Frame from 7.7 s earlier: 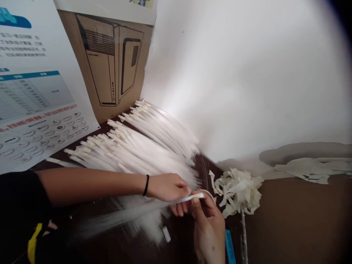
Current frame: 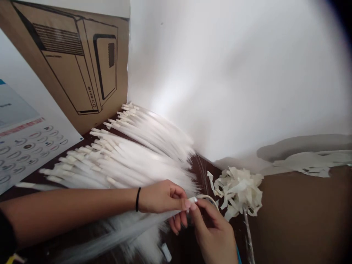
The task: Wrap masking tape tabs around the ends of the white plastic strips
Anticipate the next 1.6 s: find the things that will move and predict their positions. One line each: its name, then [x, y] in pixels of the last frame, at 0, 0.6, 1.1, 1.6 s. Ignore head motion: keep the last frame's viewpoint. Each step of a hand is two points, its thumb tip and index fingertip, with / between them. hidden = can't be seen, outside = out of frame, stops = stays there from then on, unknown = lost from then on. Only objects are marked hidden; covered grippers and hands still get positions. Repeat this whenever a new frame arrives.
left hand: [196, 204]/[187, 211] [194, 210]/[185, 208] [189, 208]/[185, 205] [189, 211]/[187, 209]
right hand: [193, 205]/[189, 206] [190, 210]/[189, 214] [190, 210]/[187, 217] [190, 210]/[182, 209]

